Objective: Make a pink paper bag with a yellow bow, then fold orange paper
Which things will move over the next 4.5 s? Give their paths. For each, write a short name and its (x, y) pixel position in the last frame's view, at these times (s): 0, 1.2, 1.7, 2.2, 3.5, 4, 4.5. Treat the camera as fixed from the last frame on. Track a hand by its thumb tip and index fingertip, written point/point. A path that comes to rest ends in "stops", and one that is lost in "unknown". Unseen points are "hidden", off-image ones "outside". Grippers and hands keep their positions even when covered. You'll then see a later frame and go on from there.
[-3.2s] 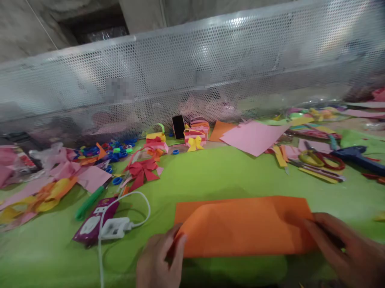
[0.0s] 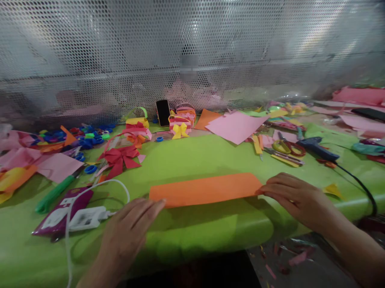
orange paper sheet: (206, 190) (201, 198) (201, 196) (215, 198) (207, 192) (194, 197) (189, 195)
left hand: (144, 215)/(163, 202) (159, 187)/(165, 188) (236, 197)/(227, 181) (215, 203)/(210, 183) (191, 205)/(190, 185) (162, 219)/(171, 197) (192, 238)/(194, 204)
right hand: (267, 191)/(257, 194) (242, 172)/(240, 177) (243, 174)/(242, 181) (245, 175)/(242, 181) (214, 234)/(216, 198) (200, 240)/(200, 205) (202, 237)/(200, 206)

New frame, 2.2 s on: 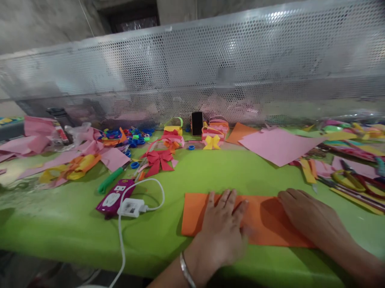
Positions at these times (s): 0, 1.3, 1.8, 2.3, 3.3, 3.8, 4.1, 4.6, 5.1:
orange paper sheet: (250, 219) (242, 209) (226, 211) (222, 208) (224, 207) (244, 214) (246, 214) (253, 196) (248, 209)
left hand: (253, 225)/(246, 201) (223, 219)/(222, 197) (192, 224)/(204, 205) (221, 255)/(227, 219) (216, 258)/(226, 224) unknown
right hand: (290, 202)/(287, 208) (250, 261)/(254, 219) (232, 262)/(234, 222) (234, 259)/(234, 223) (237, 261)/(239, 224) (323, 216)/(305, 203) (304, 193)/(301, 193) (356, 223)/(373, 213) (346, 243)/(335, 228)

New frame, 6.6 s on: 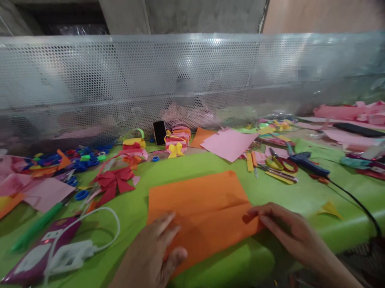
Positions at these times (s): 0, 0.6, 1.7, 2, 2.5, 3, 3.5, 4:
left hand: (183, 258)/(179, 229) (164, 231)/(161, 242) (157, 238)/(155, 242) unknown
right hand: (259, 214)/(250, 217) (250, 206)/(250, 208) (249, 206)/(251, 210) (249, 204)/(251, 209) (248, 202)/(250, 208) (250, 203)/(246, 206) (252, 207)/(246, 211) (193, 270)/(196, 231)

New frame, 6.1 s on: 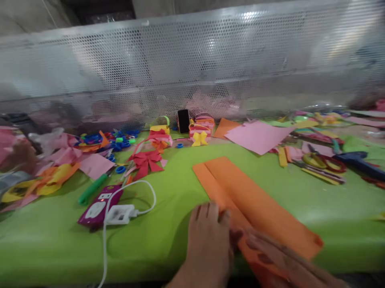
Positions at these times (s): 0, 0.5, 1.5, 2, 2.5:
orange paper sheet: (253, 214) (231, 210) (217, 209) (218, 194) (230, 204)
left hand: (232, 224)/(228, 212) (202, 213)/(210, 196) (204, 249)/(203, 220) (193, 210)/(187, 224) (195, 219)/(192, 226)
right hand: (275, 263)/(254, 237) (258, 261)/(242, 227) (280, 236)/(264, 223) (271, 195)/(268, 205) (291, 240)/(269, 202)

